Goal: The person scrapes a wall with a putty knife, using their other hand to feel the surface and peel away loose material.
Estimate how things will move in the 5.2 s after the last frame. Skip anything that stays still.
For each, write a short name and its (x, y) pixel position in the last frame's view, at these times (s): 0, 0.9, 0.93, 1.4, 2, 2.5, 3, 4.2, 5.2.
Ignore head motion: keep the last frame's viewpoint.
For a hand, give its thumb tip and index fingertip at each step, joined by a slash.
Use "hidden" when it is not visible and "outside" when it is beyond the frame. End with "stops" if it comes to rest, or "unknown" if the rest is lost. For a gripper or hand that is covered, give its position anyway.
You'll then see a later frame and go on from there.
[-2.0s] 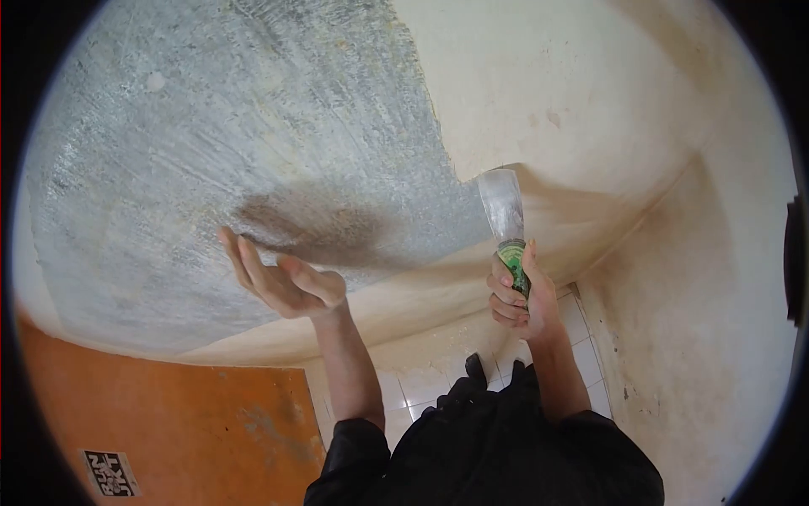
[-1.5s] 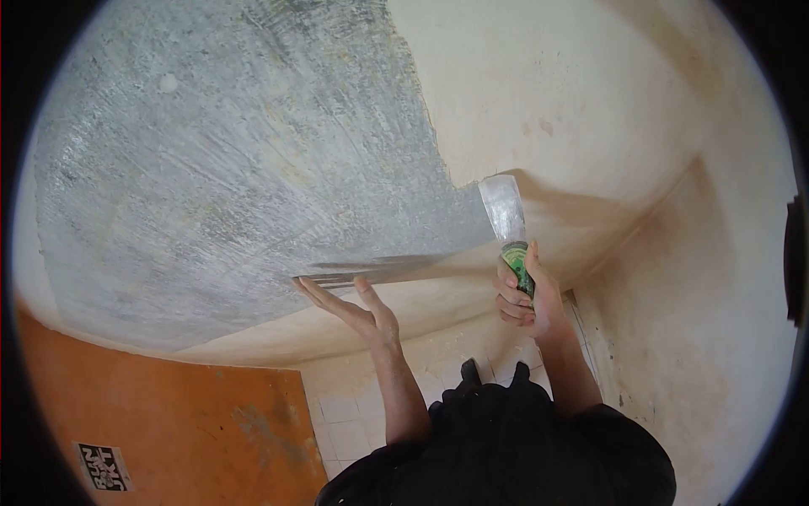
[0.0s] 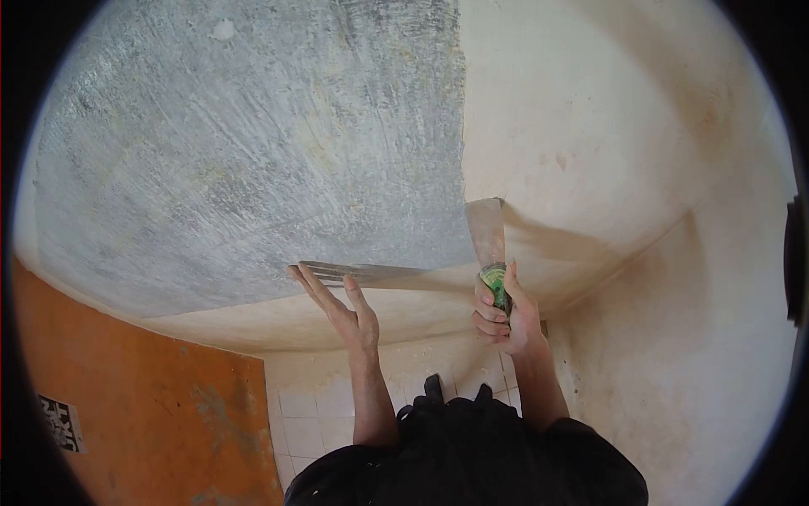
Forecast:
green-handled putty knife: (492, 257) (486, 257) (487, 256) (488, 263) (480, 265) (481, 263) (482, 258) (500, 214) (481, 213)
right hand: (516, 261)/(492, 301) (513, 264)/(491, 307) (513, 264)/(490, 308) (515, 264)/(496, 307) (504, 262)/(485, 306) (504, 269)/(483, 312) (508, 258)/(487, 303) (526, 223)/(494, 272) (506, 228)/(475, 279)

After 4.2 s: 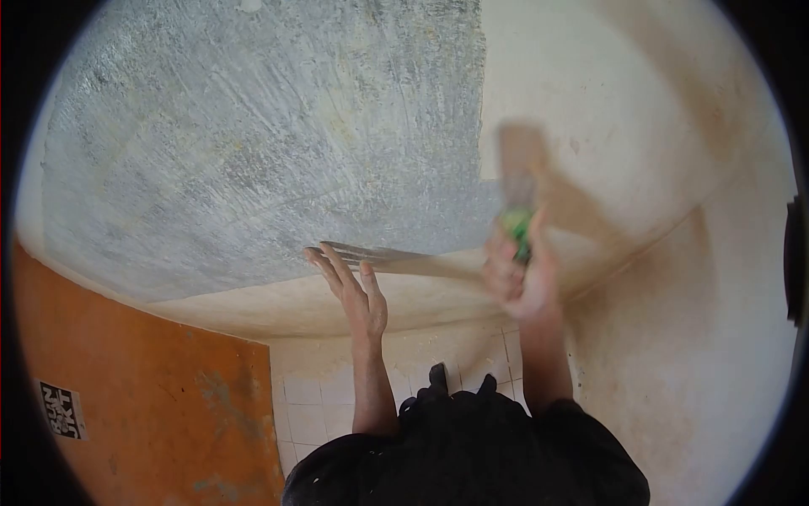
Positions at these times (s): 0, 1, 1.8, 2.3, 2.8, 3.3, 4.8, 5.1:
green-handled putty knife: (520, 196) (501, 195) (475, 226) (463, 251) (476, 247) (486, 250) (491, 220) (491, 241)
right hand: (545, 207)/(513, 254) (525, 211)/(493, 260) (499, 233)/(466, 274) (544, 237)/(549, 215) (568, 223)/(611, 200) (560, 228)/(602, 202) unknown

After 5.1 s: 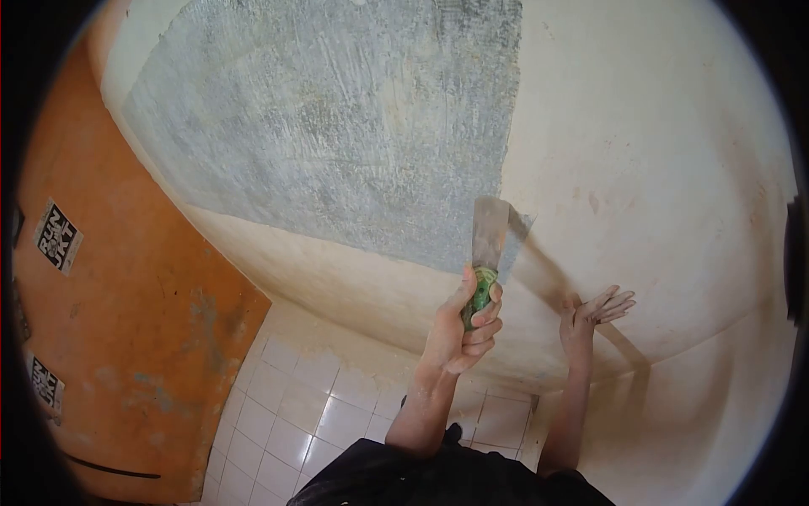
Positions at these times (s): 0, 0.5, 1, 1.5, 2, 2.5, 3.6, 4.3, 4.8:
green-handled putty knife: (485, 261) (480, 270) (480, 260) (492, 231) (482, 263) (486, 258) (479, 261) (481, 265) (505, 198)
left hand: (462, 272)/(495, 298) (460, 269)/(495, 292) (456, 273)/(490, 300) (465, 249)/(497, 277) (463, 272)/(496, 295) (460, 267)/(497, 291) (460, 261)/(495, 285) (459, 270)/(495, 293) (474, 223)/(514, 250)

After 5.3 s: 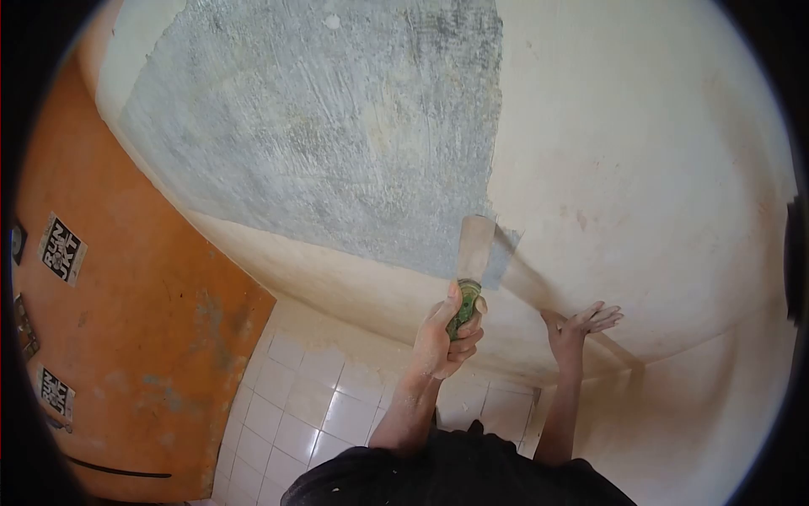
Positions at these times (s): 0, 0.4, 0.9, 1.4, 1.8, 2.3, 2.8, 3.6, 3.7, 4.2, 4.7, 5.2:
green-handled putty knife: (470, 276) (475, 268) (487, 233) (463, 293) (491, 242) (477, 290) (477, 288) (476, 285) (477, 278) (470, 278) (475, 273) (477, 273)
left hand: (446, 280)/(483, 304) (447, 282)/(484, 307) (456, 256)/(497, 284) (445, 300)/(472, 324) (463, 259)/(494, 293) (455, 294)/(480, 324) unknown

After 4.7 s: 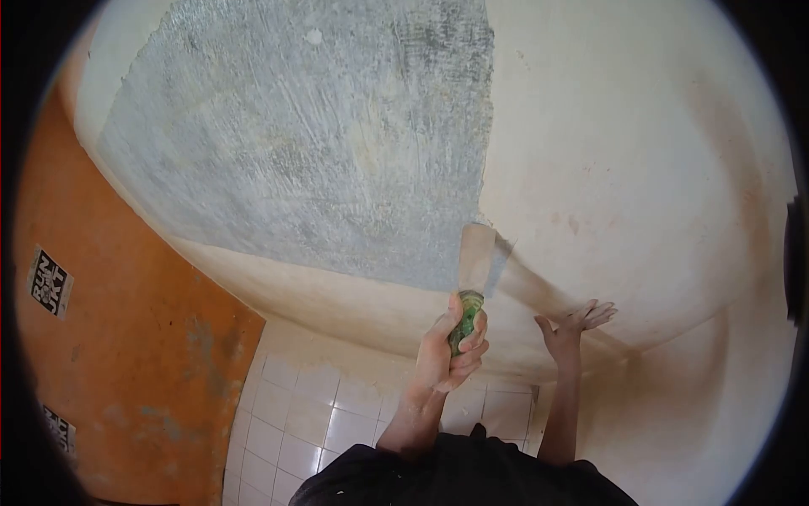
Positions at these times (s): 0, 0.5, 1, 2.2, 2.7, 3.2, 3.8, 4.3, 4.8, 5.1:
green-handled putty knife: (471, 286) (473, 285) (474, 290) (459, 276) (475, 265) (452, 279) (457, 286) (457, 281) (488, 260) (473, 277)
left hand: (444, 297)/(478, 326) (448, 294)/(477, 325) (449, 292)/(481, 324) (432, 286)/(465, 318) (442, 275)/(467, 310) (434, 282)/(459, 315) (445, 285)/(467, 317) (435, 284)/(461, 315) (460, 269)/(484, 303) (446, 280)/(473, 312)

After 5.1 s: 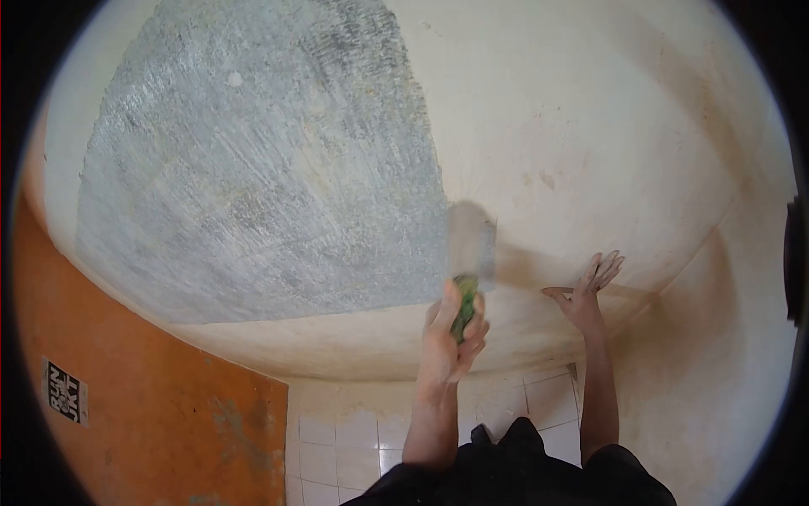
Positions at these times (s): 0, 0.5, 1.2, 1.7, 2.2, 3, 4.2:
green-handled putty knife: (465, 269) (472, 283) (483, 284) (489, 270) (493, 283) (497, 287) (489, 285)
left hand: (439, 282)/(477, 305) (447, 292)/(485, 315) (458, 290)/(495, 316) (463, 288)/(504, 316) (466, 294)/(506, 320) (473, 297)/(512, 323) (469, 302)/(506, 323)

